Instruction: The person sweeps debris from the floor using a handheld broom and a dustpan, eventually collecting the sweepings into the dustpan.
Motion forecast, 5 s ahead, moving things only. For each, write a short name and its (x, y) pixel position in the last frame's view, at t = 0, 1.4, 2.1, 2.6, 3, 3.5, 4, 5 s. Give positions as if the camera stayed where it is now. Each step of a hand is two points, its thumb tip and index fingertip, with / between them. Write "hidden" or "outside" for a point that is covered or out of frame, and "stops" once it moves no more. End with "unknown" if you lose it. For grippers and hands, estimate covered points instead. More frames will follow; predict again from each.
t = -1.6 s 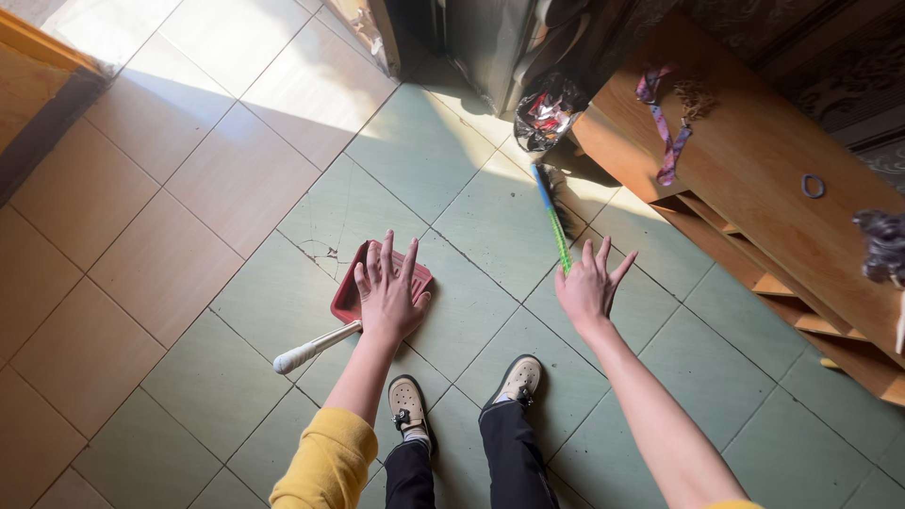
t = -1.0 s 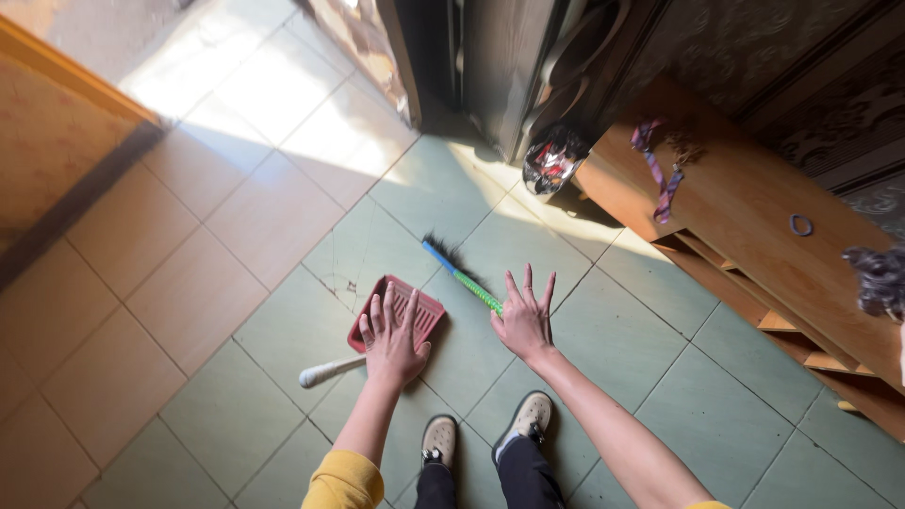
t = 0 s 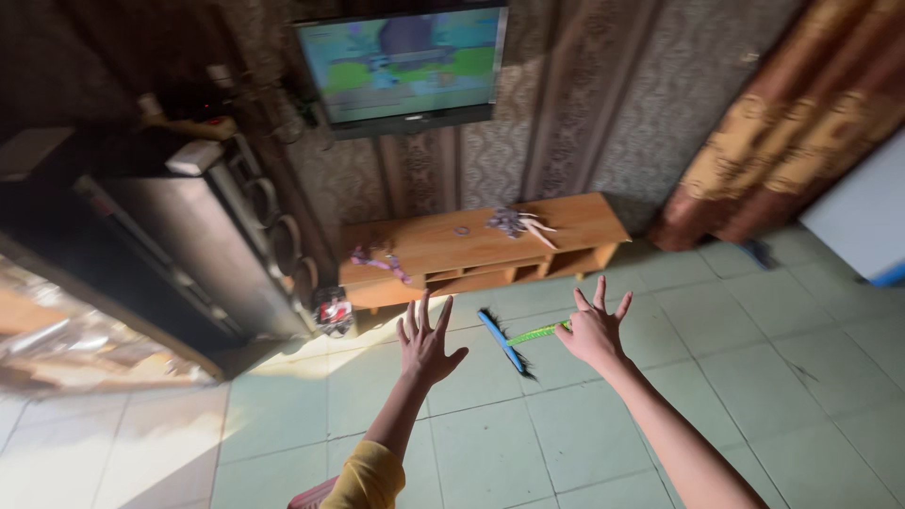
broom with green handle and blue head: (515, 341) (540, 487) (590, 394) (748, 320) (840, 298) (697, 218) (557, 257) (559, 304)
left hand: (465, 353)/(449, 298) (506, 477)/(512, 414) (542, 393)/(544, 343) (678, 328)/(678, 282) (700, 314)/(691, 271) (653, 292)/(635, 252) (592, 320)/(564, 283) (526, 379)/(494, 343)
right hand: (559, 329)/(578, 337) (586, 488)/outside (642, 401)/(660, 422) (774, 332)/(785, 350) (852, 297)/(897, 301) (686, 259)/(694, 263) (591, 270)/(601, 276) (571, 331)/(583, 339)

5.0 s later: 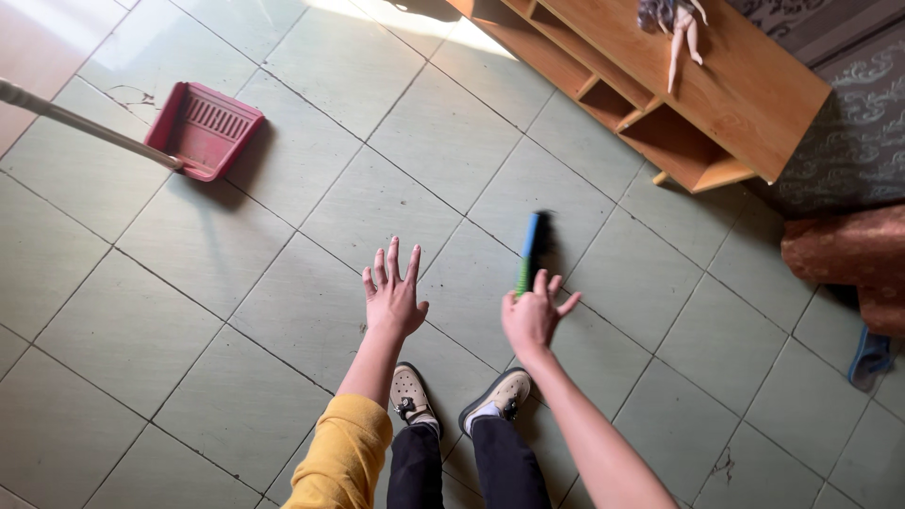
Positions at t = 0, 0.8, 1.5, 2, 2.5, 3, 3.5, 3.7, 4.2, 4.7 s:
broom with green handle and blue head: (529, 257) (499, 154) (342, 197) (424, 141) (533, 213) (393, 124) (503, 123) (554, 154) (521, 151) (285, 164)
left hand: (423, 307)/(415, 245) (353, 298)/(340, 236) (294, 307)/(268, 249) (299, 297)/(278, 239) (320, 289)/(305, 231) (323, 287)/(310, 230) (357, 260)/(349, 199) (362, 259)/(353, 198) (351, 254)/(337, 191) (287, 270)/(257, 208)
right hand: (516, 295)/(523, 312) (516, 199)/(531, 211) (355, 210)/(372, 228) (452, 186)/(468, 200) (543, 208)/(557, 228) (452, 161)/(467, 176) (520, 188)/(540, 189) (554, 212)/(570, 220) (488, 189)/(508, 183) (316, 193)/(336, 205)

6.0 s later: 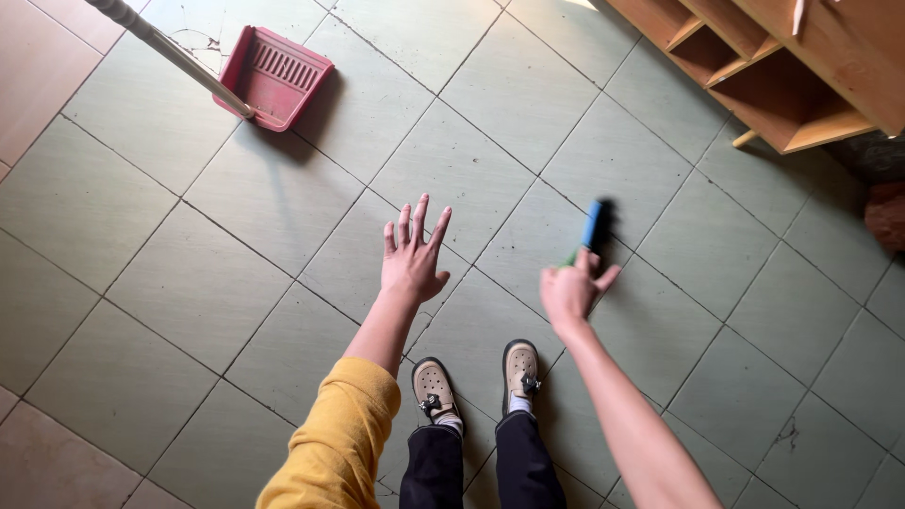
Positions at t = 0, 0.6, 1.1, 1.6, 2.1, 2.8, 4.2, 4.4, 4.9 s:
broom with green handle and blue head: (588, 238) (539, 151) (679, 306) (512, 237) (586, 196) (650, 330) (656, 378) (539, 405) (478, 244)
left hand: (441, 277)/(447, 207) (461, 275)/(453, 201) (495, 279)/(495, 207) (490, 288)/(485, 212) (494, 302)/(485, 228) (535, 319)/(538, 247) (513, 358)/(519, 285) (467, 360)/(472, 287) (429, 349)/(434, 275)
right hand: (552, 271)/(564, 284) (570, 205)/(578, 222) (647, 311)/(656, 327) (530, 254)/(529, 280) (614, 251)/(619, 266) (602, 331)/(609, 345) (603, 363)/(613, 376) (535, 339)/(542, 352) (539, 305)/(541, 328)

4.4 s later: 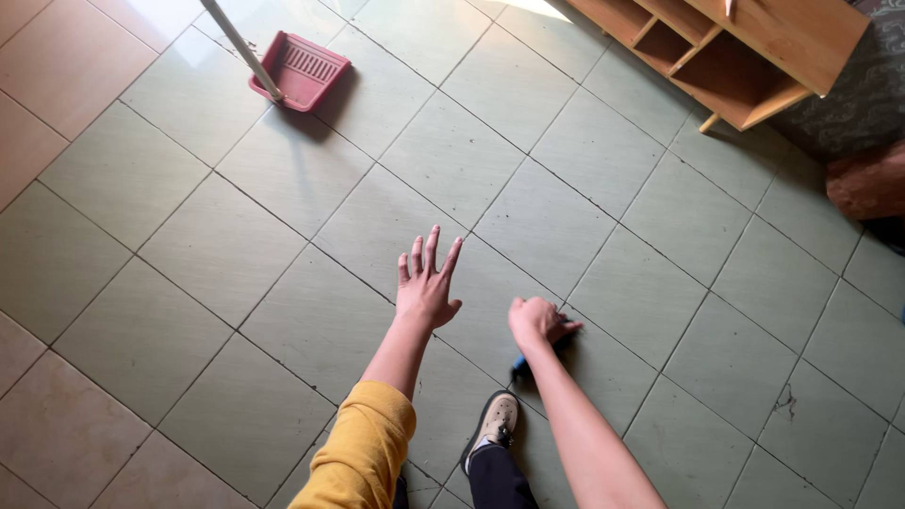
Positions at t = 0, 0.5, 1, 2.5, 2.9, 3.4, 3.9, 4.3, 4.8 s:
broom with green handle and blue head: (525, 363) (464, 209) (659, 320) (690, 372) (599, 415) (492, 244) (631, 319) (637, 426) (496, 346)
left hand: (454, 307)/(457, 238) (419, 296)/(423, 225) (492, 322)/(513, 257) (510, 334)/(538, 273) (492, 331)/(523, 272) (444, 313)/(470, 250) (455, 323)/(483, 262) (481, 337)/(513, 278) (485, 339)/(519, 282)
right hand: (520, 301)/(527, 315) (521, 263)/(524, 286) (645, 361)/(653, 378) (657, 392)/(661, 410) (554, 364)/(568, 383) (522, 279)/(520, 299) (613, 352)/(614, 372) (595, 408)/(606, 429) (529, 318)/(524, 335)

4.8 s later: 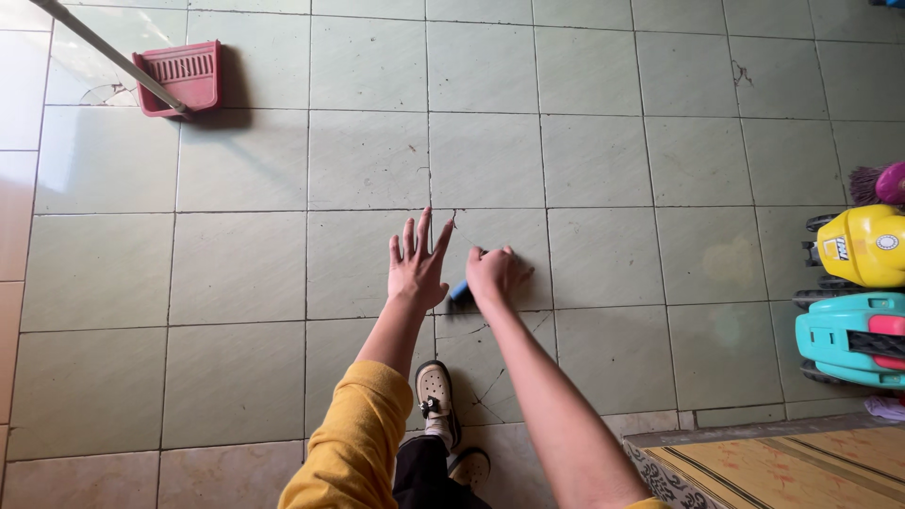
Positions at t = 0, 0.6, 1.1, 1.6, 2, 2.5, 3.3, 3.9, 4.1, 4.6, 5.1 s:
broom with green handle and blue head: (461, 291) (508, 214) (570, 341) (405, 243) (419, 199) (458, 321) (186, 213) outside outside outside outside
left hand: (442, 288)/(447, 219) (433, 302)/(440, 233) (402, 311)/(410, 243) (311, 304)/(311, 234) (295, 318)/(298, 249) (264, 334)/(265, 266) (151, 382)/(114, 313) outside outside outside outside
right hand: (479, 252)/(483, 270) (533, 245)/(539, 263) (528, 324)/(538, 344) (425, 237)/(441, 245) (455, 241)/(459, 263) (434, 321)/(445, 338) (250, 255)/(272, 272) outside outside outside/(0, 420) outside

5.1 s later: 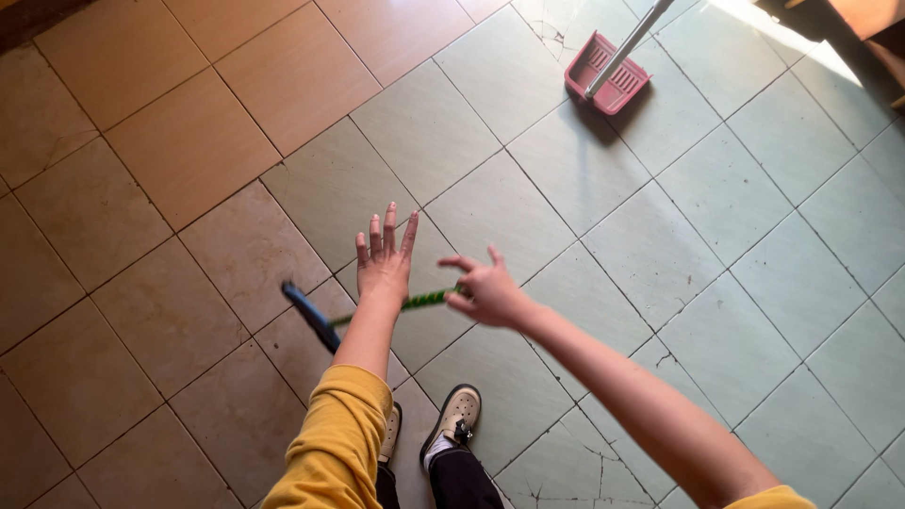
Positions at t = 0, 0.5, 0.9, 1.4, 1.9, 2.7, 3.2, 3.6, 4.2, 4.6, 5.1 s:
broom with green handle and blue head: (344, 320) (513, 290) (573, 198) (243, 250) (331, 207) (452, 94) (286, 58) (477, 108) (407, 166) (203, 456) (235, 321)
left hand: (389, 276)/(412, 210) (431, 274)/(466, 209) (432, 271)/(461, 206) (325, 266)/(318, 198) (300, 268)/(281, 196) (345, 200)/(347, 126) (298, 203)/(289, 126) (349, 183)/(348, 106) (351, 205)/(356, 136) (276, 251)/(274, 182) (202, 329)/(159, 267)
right hand: (448, 300)/(469, 307) (612, 314)/(631, 325) (619, 248)/(637, 266) (345, 241)/(365, 252) (428, 201)/(440, 212) (533, 91)/(529, 115) (365, 72)/(377, 93) (584, 142)/(581, 150) (499, 185)/(512, 194) (310, 381)/(324, 373) (276, 290)/(297, 290)

